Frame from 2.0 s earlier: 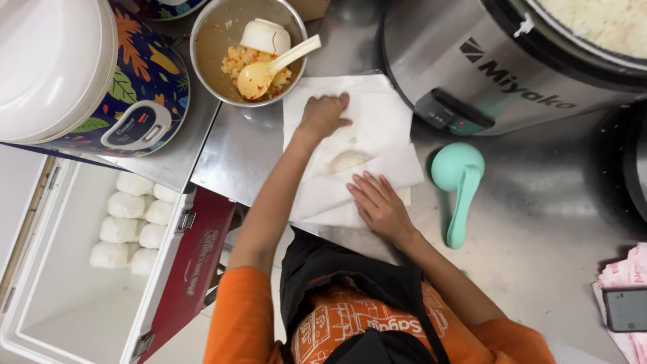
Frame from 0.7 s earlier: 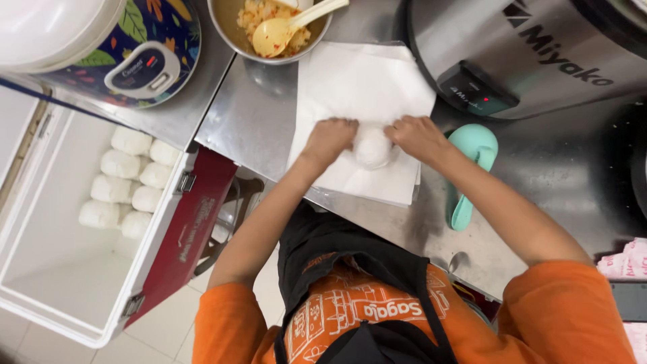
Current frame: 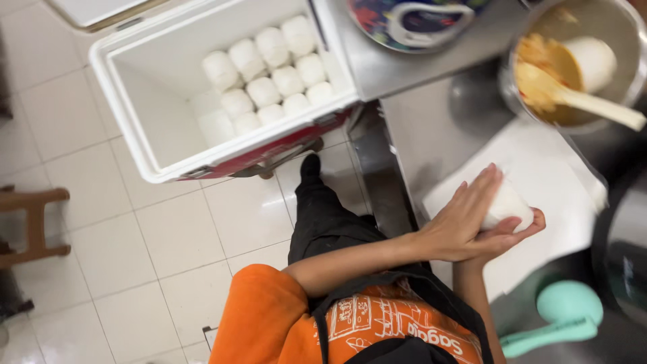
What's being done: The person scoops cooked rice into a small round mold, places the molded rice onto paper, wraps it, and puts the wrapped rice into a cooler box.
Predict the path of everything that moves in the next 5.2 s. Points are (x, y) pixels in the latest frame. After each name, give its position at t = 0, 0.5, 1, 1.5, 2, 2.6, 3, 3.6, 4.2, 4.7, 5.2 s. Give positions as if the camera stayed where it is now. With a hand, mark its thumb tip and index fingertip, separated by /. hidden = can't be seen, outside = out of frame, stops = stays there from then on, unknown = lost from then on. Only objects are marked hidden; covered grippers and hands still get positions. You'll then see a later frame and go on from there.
mint green rice mold scoop: (568, 311) (568, 311) (568, 311) (568, 311) outside outside outside (643, 278) (636, 276) outside outside
large steel Miyako rice cooker: (625, 253) (625, 253) (625, 253) (625, 253) (625, 253) (615, 266) (623, 262) (637, 264) outside outside outside
rice ball in white wrapping paper: (505, 207) (303, 55) (312, 53) hidden hidden hidden hidden hidden hidden hidden hidden
left hand: (508, 241)/(498, 174) (300, 61)/(289, 67) (328, 91)/(318, 59) (322, 73)/(307, 34) (506, 158)/(502, 131) outside outside outside outside outside outside
right hand: (520, 224)/(522, 206) (349, 119)/(350, 102) (408, 153)/(408, 146) (548, 252)/(607, 279) outside outside outside outside outside outside outside

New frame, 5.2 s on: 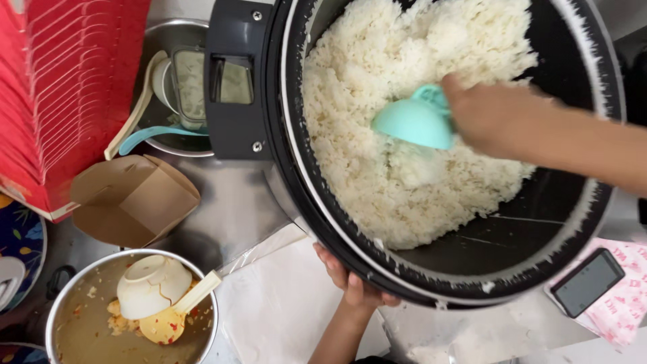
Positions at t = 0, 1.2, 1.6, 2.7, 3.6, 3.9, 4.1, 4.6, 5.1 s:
mint green rice mold scoop: (417, 120) (392, 211) (429, 212) (449, 255) (306, 303) (426, 246) (420, 243) stops
large steel Miyako rice cooker: (440, 142) (440, 153) (432, 143) (456, 165) (418, 287) stops
rice ball in white wrapping paper: hidden hidden (440, 213) outside outside outside outside outside outside
left hand: (395, 293)/(365, 282) (394, 271)/(377, 278) (391, 272)/(377, 285) (353, 310)/(337, 296) outside outside outside outside outside
right hand: (460, 126)/(460, 91) (416, 171)/(391, 160) (464, 210)/(415, 191) outside outside (428, 328)/(432, 317) outside outside (385, 323)/(380, 318)

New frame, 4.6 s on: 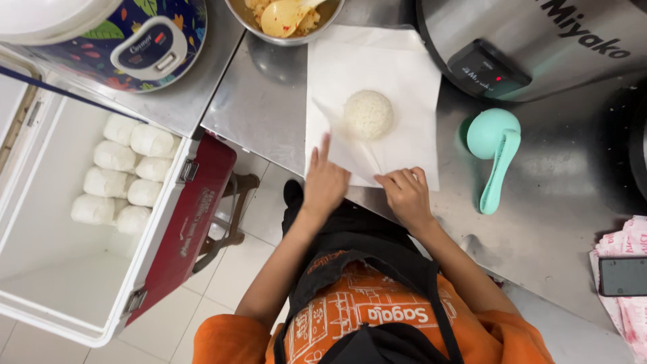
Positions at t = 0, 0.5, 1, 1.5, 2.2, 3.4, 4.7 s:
mint green rice mold scoop: (495, 141) (495, 141) (495, 141) (495, 141) (495, 141) hidden (509, 166)
rice ball in white wrapping paper: (368, 114) (395, 131) (410, 120) (416, 124) (405, 119) (110, 191) hidden
left hand: (350, 168)/(344, 150) (349, 154)/(352, 151) (389, 72)/(385, 53) (391, 147)/(403, 126) (370, 124)/(373, 90) (142, 173)/(130, 183) (209, 147)/(163, 150)
right hand: (386, 180)/(381, 176) (455, 146)/(452, 142) (417, 148)/(413, 138) (407, 142)/(408, 134) (416, 115)/(406, 90) (172, 185)/(171, 155) (502, 211)/(527, 192)

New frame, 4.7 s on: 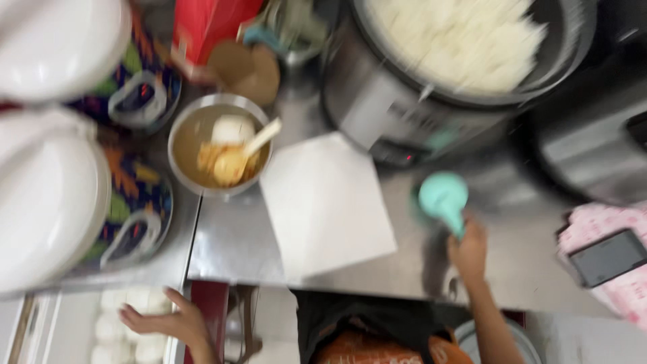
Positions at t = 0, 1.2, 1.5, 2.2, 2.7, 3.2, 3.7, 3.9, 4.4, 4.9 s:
mint green rice mold scoop: (444, 198) (428, 92) (429, 64) (460, 95) (429, 123) (393, 103) (430, 78) (440, 137) (336, 160) (377, 137)
large steel Miyako rice cooker: (460, 66) (458, 39) (457, 41) (445, 44) (447, 40) (449, 45) (436, 37) (424, 64) stops
rice ball in white wrapping paper: hidden hidden hidden hidden (437, 59) (438, 40) (440, 16) (436, 111) (362, 147) (308, 174)
left hand: (172, 287)/(128, 308) (395, 36)/(376, 24) (394, 35)/(376, 22) (392, 34)/(373, 19) (390, 40)/(370, 23) (392, 46)/(373, 27) (377, 48)/(360, 27) (344, 141)/(343, 130) (328, 226)/(326, 217) (323, 228)/(327, 215)
right hand: (454, 241)/(467, 217) (445, 46)/(435, 55) (463, 16)/(452, 18) (499, 37)/(480, 37) (469, 66)/(446, 75) (443, 55)/(434, 43) (466, 73)/(469, 76) (454, 154)/(445, 165) (357, 180)/(328, 165) (373, 172)/(369, 148)

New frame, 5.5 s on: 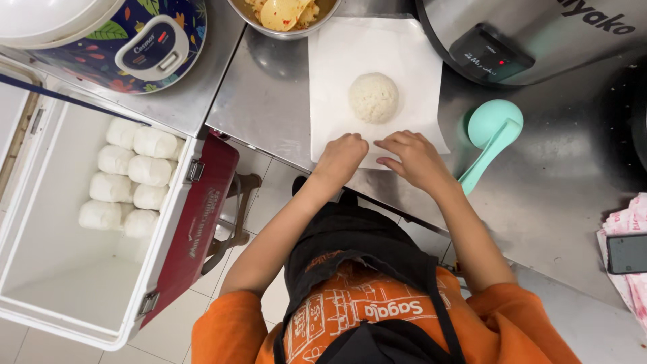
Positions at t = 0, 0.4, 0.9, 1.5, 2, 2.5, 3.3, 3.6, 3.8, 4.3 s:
rice ball in white wrapping paper: (373, 98) (373, 98) (393, 126) (412, 113) (418, 119) (419, 126) (401, 120) (390, 121) (352, 135) (119, 205)
left hand: (350, 154)/(356, 153) (367, 164)/(368, 160) (344, 161)/(350, 144) (378, 65)/(375, 53) (395, 124)/(410, 107) (413, 150)/(411, 120) (374, 125)/(376, 105) (374, 156)/(365, 121) (370, 168)/(329, 129) (153, 191)/(154, 197)
right hand: (382, 162)/(380, 145) (379, 146)/(381, 137) (435, 187)/(430, 177) (428, 138)/(429, 125) (412, 151)/(404, 134) (469, 113)/(474, 94) (421, 123)/(419, 104) (393, 137)/(408, 104) (356, 129)/(365, 108) (128, 190)/(123, 171)

